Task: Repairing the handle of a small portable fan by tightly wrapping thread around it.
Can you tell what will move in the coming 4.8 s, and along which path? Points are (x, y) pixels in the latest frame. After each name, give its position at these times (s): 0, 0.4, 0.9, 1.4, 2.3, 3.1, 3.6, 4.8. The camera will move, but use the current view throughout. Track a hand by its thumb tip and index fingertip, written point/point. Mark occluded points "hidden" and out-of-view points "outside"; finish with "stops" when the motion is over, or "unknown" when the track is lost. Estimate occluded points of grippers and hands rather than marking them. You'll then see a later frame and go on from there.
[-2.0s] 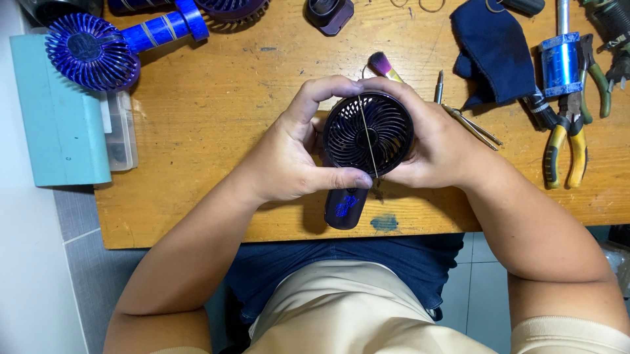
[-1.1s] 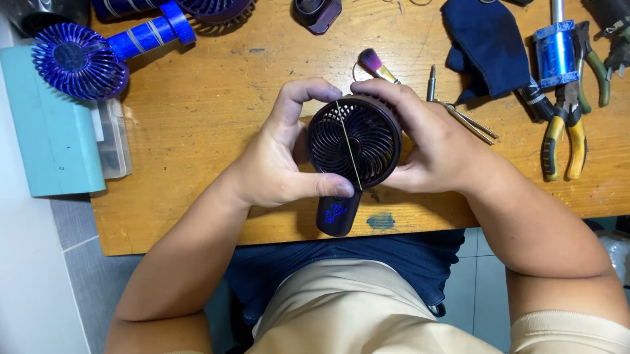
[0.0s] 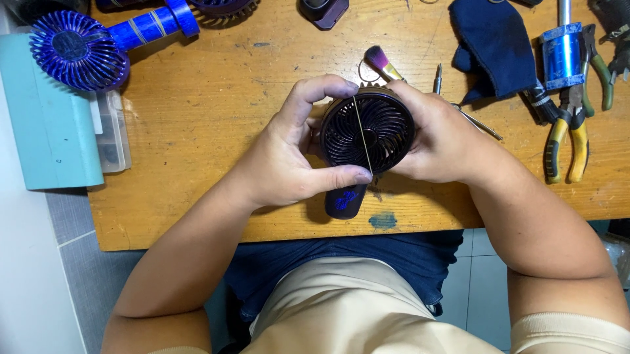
dark purple handheld fan: (362, 144) (362, 143) (361, 145) (362, 142) (363, 141) (314, 115) (279, 125) (296, 107)
thin yellow rubber band: (362, 135) (362, 132) (361, 135) (362, 129) (363, 128) (308, 120) (251, 149) (295, 124)
left hand: (365, 180)/(349, 94) (365, 179)/(355, 88) (364, 178)/(363, 86) (364, 175)/(352, 88) (367, 173)/(355, 85) (304, 107)/(308, 49) (255, 100)/(298, 56) (280, 79)/(295, 55)
right hand: (367, 166)/(367, 111) (365, 166)/(364, 101) (366, 166)/(367, 103) (364, 163)/(364, 101) (364, 163)/(360, 101) (368, 140)/(367, 117) (347, 223)/(370, 209) (347, 173)/(340, 170)

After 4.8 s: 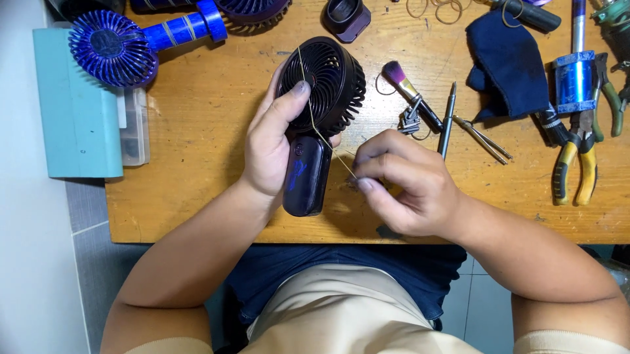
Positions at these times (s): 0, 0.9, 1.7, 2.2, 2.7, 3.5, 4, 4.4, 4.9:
dark purple handheld fan: (317, 114) (319, 127) (325, 125) (343, 173) (382, 190) (385, 200) (376, 170) (369, 154) (359, 127)
thin yellow rubber band: (316, 130) (305, 137) (312, 125) (344, 154) (395, 176) (402, 195) (397, 163) (391, 149) (379, 117)
left hand: (305, 86)/(319, 65) (306, 93)/(347, 106) (316, 90)/(349, 93) (343, 159)/(385, 120) (377, 208)/(398, 156) (377, 227)/(392, 158) (378, 196)/(388, 135) (377, 175)/(371, 113) (372, 146)/(350, 87)
right hand: (364, 180)/(355, 177) (373, 157)/(375, 165) (374, 139)/(379, 149) (418, 134)/(434, 152) (505, 127)/(424, 139) (527, 172)/(414, 173) (435, 175)/(416, 161) (426, 156)/(415, 147) (404, 148)/(390, 119)

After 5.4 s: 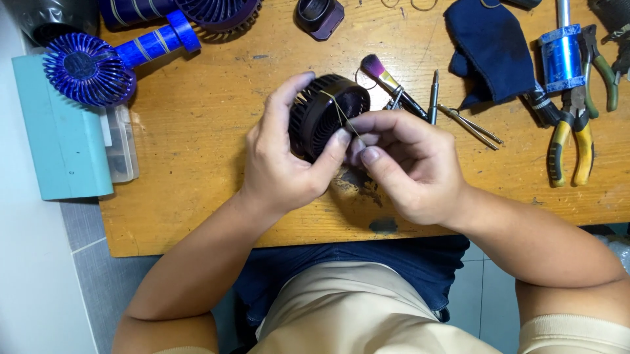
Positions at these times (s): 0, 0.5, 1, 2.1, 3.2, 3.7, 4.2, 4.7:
dark purple handheld fan: (328, 116) (330, 125) (326, 116) (305, 107) (307, 114) (311, 125) (299, 120) (290, 117)
thin yellow rubber band: (338, 108) (326, 92) (336, 99) (297, 107) (295, 119) (296, 128) (280, 121) (265, 120)
left hand: (342, 134)/(306, 78) (335, 109)/(316, 79) (340, 114)/(304, 71) (291, 80)/(318, 78) (287, 90)/(321, 78) (294, 96)/(331, 100) (280, 91)/(312, 96) (270, 90)/(300, 102)
right hand: (367, 151)/(355, 122) (380, 128)/(385, 68) (373, 141)/(375, 99) (362, 135)/(360, 128) (340, 135)/(340, 134) (350, 155)/(352, 152) (346, 150)/(356, 147) (347, 147)/(355, 141)

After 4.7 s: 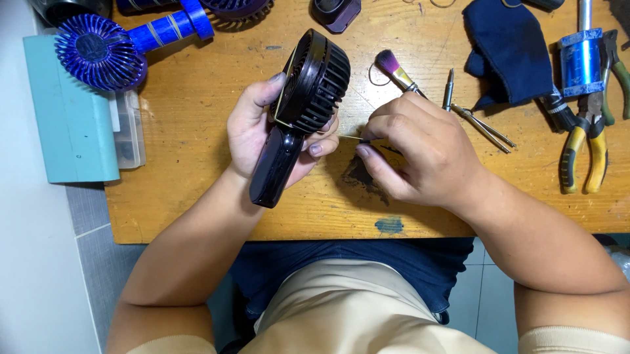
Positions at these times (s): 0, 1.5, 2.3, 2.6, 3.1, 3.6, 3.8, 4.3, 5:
dark purple handheld fan: (303, 108) (351, 111) (370, 126) (371, 129) (367, 111) (363, 117) (361, 123) (377, 125) (374, 120)
thin yellow rubber band: (278, 110) (346, 102) (360, 132) (363, 129) (356, 115) (363, 118) (365, 119) (372, 122) (373, 111)
left hand: (284, 80)/(314, 94) (348, 117)/(331, 52) (346, 143)/(337, 93) (348, 146)/(337, 90) (343, 132)/(327, 76) (344, 146)/(348, 79) (341, 154)/(352, 87) (353, 154)/(333, 62) (345, 119)/(350, 71)
right hand: (359, 142)/(368, 136) (384, 121)/(386, 65) (415, 120)/(413, 96) (421, 120)/(416, 94) (400, 124)/(405, 66) (381, 154)/(394, 89) (387, 152)/(389, 89) (411, 105)/(392, 89) (401, 98)/(396, 79)

